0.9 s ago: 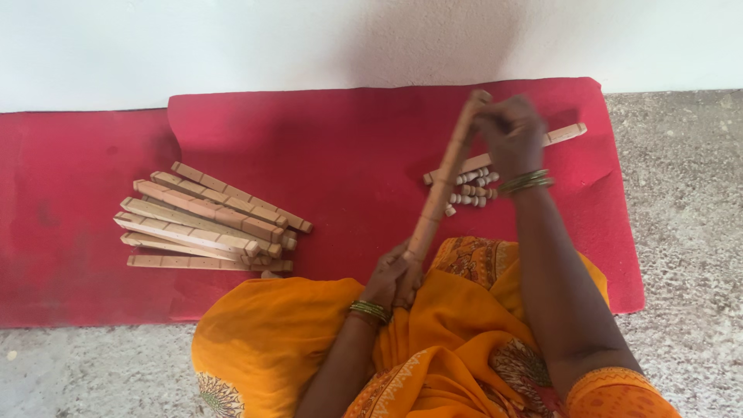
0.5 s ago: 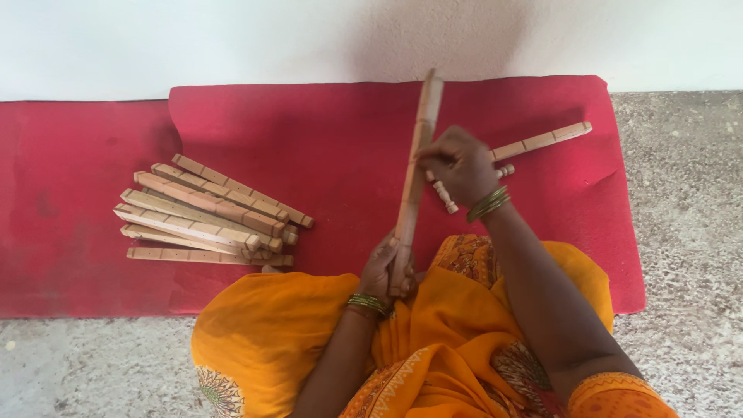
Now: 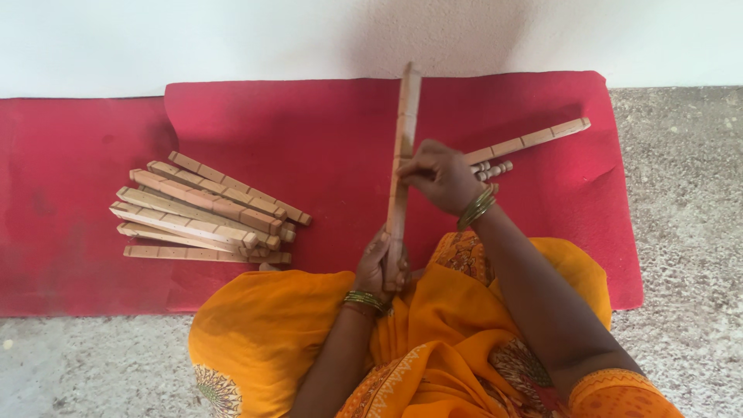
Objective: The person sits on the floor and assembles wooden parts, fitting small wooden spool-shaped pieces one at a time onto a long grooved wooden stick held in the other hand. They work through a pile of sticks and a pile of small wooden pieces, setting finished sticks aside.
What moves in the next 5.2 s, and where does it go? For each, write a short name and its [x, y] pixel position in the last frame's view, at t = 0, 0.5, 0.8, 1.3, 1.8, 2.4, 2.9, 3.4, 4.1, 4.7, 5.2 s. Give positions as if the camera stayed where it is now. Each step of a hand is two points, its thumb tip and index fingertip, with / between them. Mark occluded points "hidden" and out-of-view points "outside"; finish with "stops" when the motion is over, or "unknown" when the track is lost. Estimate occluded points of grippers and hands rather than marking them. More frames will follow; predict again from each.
long grooved wooden stick: [401, 176] [400, 177] [399, 177] [375, 176] [373, 177] [356, 181] [361, 180] [358, 182] [368, 176] [389, 175] [394, 175]
left hand: [383, 234]/[399, 219] [383, 233]/[398, 220] [384, 232]/[400, 219] [369, 227]/[385, 226] [366, 227]/[385, 229] [355, 226]/[374, 222] [356, 231]/[368, 217] [367, 225]/[379, 218] [364, 230]/[377, 219] [377, 231]/[387, 215] [380, 229]/[390, 214]
right hand: [403, 176]/[402, 176] [401, 184]/[399, 183] [402, 177]/[399, 177] [379, 230]/[375, 229] [381, 231]/[376, 231] [380, 261]/[377, 262] [381, 273]/[378, 273] [390, 209]/[389, 207] [381, 240]/[379, 239] [397, 195]/[395, 193] [396, 191]/[393, 189]

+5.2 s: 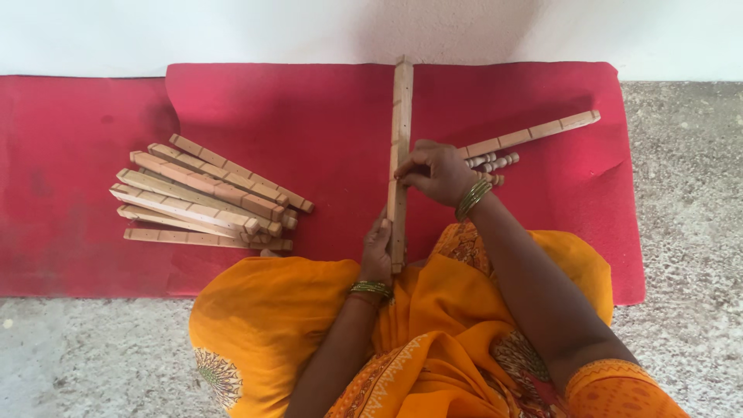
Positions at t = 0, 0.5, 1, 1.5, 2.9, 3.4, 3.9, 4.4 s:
long grooved wooden stick: [398, 164] [391, 163] [401, 162] [402, 166] [429, 167] [443, 168] [433, 168] [347, 172]
left hand: [383, 218]/[393, 203] [377, 218]/[390, 205] [398, 226]/[398, 206] [398, 224]/[398, 205] [415, 237]/[413, 213] [432, 256]/[421, 216] [425, 246]/[417, 217] [349, 210]/[366, 210]
right hand: [400, 180]/[397, 177] [391, 189]/[390, 192] [405, 177]/[403, 177] [401, 189]/[397, 186] [443, 127]/[442, 126] [473, 112]/[472, 107] [451, 126]/[451, 123] [380, 245]/[375, 241]

